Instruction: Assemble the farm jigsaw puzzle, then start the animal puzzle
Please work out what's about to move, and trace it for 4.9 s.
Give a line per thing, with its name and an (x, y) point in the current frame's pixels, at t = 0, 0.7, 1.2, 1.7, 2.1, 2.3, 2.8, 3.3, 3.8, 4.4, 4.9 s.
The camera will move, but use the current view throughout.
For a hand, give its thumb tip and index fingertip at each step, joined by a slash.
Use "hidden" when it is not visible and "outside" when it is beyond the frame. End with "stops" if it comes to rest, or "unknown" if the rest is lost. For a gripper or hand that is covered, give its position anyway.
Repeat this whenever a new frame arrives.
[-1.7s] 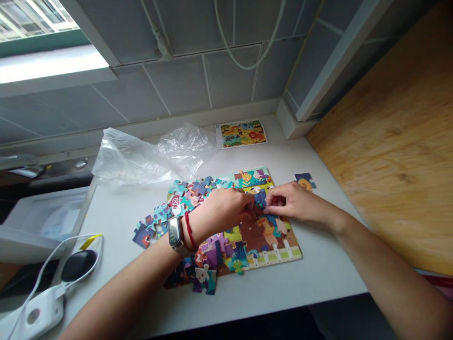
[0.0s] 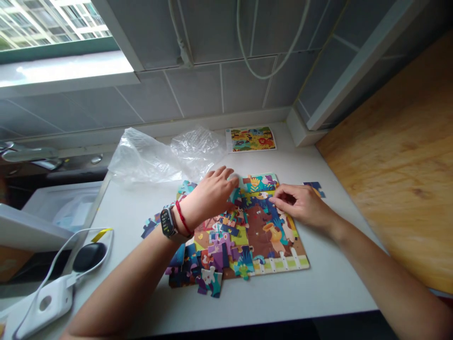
turquoise and purple puzzle piece: (236, 194) (266, 189) (265, 191) (285, 170) (275, 199) (276, 198) (300, 196) (297, 199) stops
left hand: (231, 205)/(235, 187) (259, 192)/(257, 183) (258, 193)/(257, 185) (240, 172)/(241, 171) (246, 204)/(249, 199) (238, 192)/(244, 185) (225, 211)/(229, 200) (205, 282)/(224, 261) (177, 266)/(189, 247) (160, 258)/(167, 241) (178, 284)/(188, 278)
right hand: (270, 200)/(275, 205) (277, 197)/(278, 195) (277, 198)/(276, 194) (297, 177)/(295, 174) (285, 203)/(285, 201) (284, 201)/(285, 200) (307, 200)/(308, 199) (284, 266)/(254, 213) (272, 263)/(249, 221) (246, 257)/(230, 221) (215, 276)/(208, 258)

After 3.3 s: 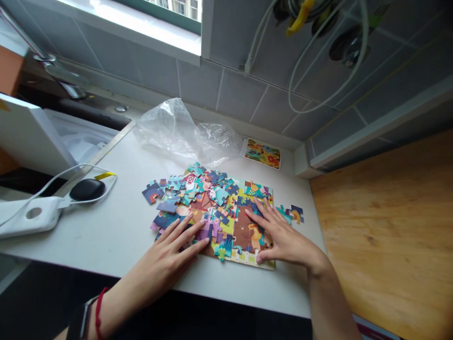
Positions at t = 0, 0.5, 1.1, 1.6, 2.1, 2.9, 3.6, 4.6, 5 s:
green and navy foliage puzzle piece: (223, 248) (223, 248) (223, 248) (223, 248) (195, 247) (264, 234) stops
left hand: (186, 251)/(209, 240) (168, 229)/(182, 218) (154, 217)/(165, 205) (166, 242)/(178, 239) (167, 237)/(176, 234) (212, 260)/(225, 236) (200, 257)/(214, 244) (160, 196)/(160, 178) (147, 200)/(153, 182)
right hand: (255, 262)/(244, 212) (245, 257)/(239, 217) (227, 244)/(223, 210) (196, 249)/(195, 233) (193, 260)/(191, 235) (265, 244)/(260, 232) (221, 257)/(219, 232) (197, 257)/(192, 232) (201, 252)/(193, 232)

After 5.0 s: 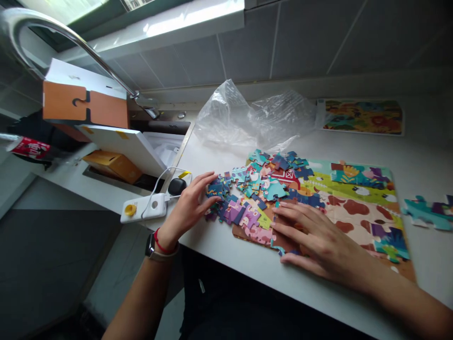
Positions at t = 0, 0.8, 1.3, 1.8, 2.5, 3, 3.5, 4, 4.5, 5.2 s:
dark teal leaf puzzle piece: hidden (210, 204) (291, 244) (348, 231) hidden hidden (351, 228) (337, 219) (333, 222) (328, 226)
light blue puzzle piece: (275, 191) (275, 191) (275, 191) (275, 191) (275, 191) (275, 188) (278, 192) (283, 195) (276, 199) (372, 198)
left hand: (218, 195)/(220, 177) (208, 207)/(212, 197) (302, 260)/(282, 250) (243, 223)/(252, 215) (242, 219)/(245, 209) (255, 191)/(279, 182) (261, 196)/(280, 179) (260, 197)/(285, 180) (260, 198)/(269, 190) (337, 201)/(335, 192)
right hand: (283, 251)/(270, 228) (283, 249)/(272, 228) (302, 243)/(293, 234) (337, 209)/(332, 217) (310, 251)/(289, 225) (324, 221)/(307, 210) (349, 231)/(347, 214) (341, 223)/(327, 207) (347, 212)/(336, 194) (384, 191)/(387, 174)

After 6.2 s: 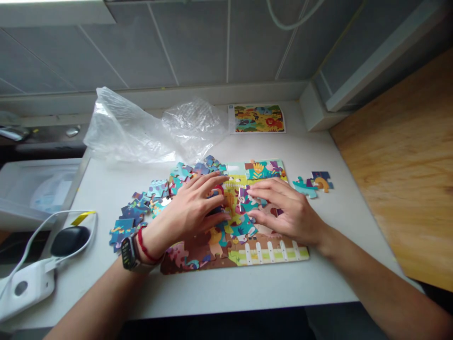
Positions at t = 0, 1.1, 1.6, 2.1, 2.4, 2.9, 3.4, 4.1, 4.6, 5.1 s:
light blue puzzle piece: hidden (255, 197) (257, 198) (254, 197) (253, 197) (251, 197) (250, 196) (246, 202) (247, 202) (241, 195)
left hand: (230, 216)/(227, 203) (233, 213)/(233, 196) (233, 212)/(234, 194) (234, 212)/(237, 194) (243, 222)/(243, 201) (249, 227)/(253, 204) (242, 219)/(248, 210) (236, 214)/(242, 210) (237, 219)/(246, 212) (236, 215)/(245, 208)
right hand: (251, 211)/(245, 194) (262, 204)/(246, 192) (260, 204)/(252, 192) (256, 207)/(251, 195) (255, 216)/(244, 198) (269, 203)/(259, 194) (268, 204)/(259, 197) (266, 203)/(258, 198) (267, 203)/(256, 192) (267, 203)/(256, 191)

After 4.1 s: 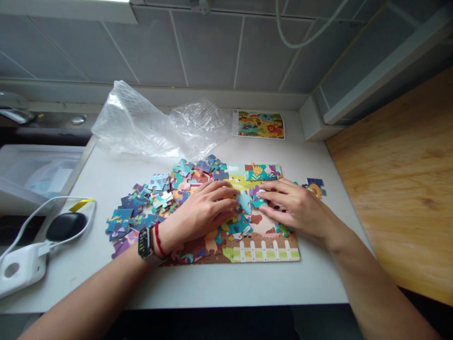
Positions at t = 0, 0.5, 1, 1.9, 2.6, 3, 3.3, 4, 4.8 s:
dark teal leaf puzzle piece: (241, 226) (241, 226) (241, 226) (241, 226) (241, 226) (241, 226) (241, 226) (247, 230) (249, 208)
light blue puzzle piece: (244, 201) (245, 202) (240, 194) stops
left hand: (234, 212)/(239, 209) (234, 217)/(243, 212) (234, 213)/(242, 207) (228, 202)/(235, 202) (228, 204)/(236, 201) (237, 224)/(246, 211) (237, 247)/(251, 233) (239, 230)/(244, 232) (233, 204)/(239, 202)
right hand: (263, 204)/(255, 199) (264, 204)/(254, 193) (264, 204)/(254, 192) (261, 212)/(261, 210) (248, 234)/(241, 217) (256, 212)/(250, 210) (263, 216)/(255, 197) (265, 216)/(262, 205) (257, 206)/(255, 199)

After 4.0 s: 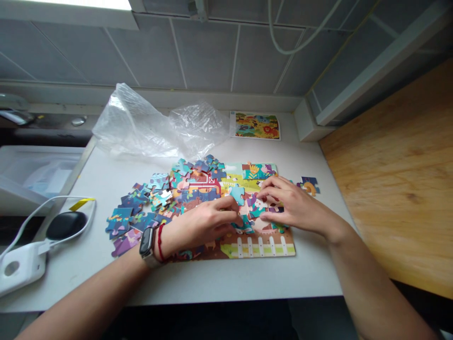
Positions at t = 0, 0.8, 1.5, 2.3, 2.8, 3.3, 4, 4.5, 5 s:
dark teal leaf puzzle piece: (243, 224) (245, 203) (259, 187) (259, 191) (257, 189) (246, 200) (251, 193) (249, 195) (248, 196)
left hand: (237, 226)/(241, 228) (231, 200)/(236, 198) (230, 203)/(236, 195) (229, 203)/(237, 197) (230, 204)/(237, 199) (228, 203)/(238, 197) (228, 201)/(239, 192) stops
right hand: (261, 213)/(259, 202) (254, 202)/(252, 196) (258, 194)/(260, 180) (262, 189)/(261, 181) (254, 202)/(255, 182) (254, 199)/(250, 183) (258, 188)/(252, 178) (255, 190)/(251, 182) (254, 191)/(250, 182)

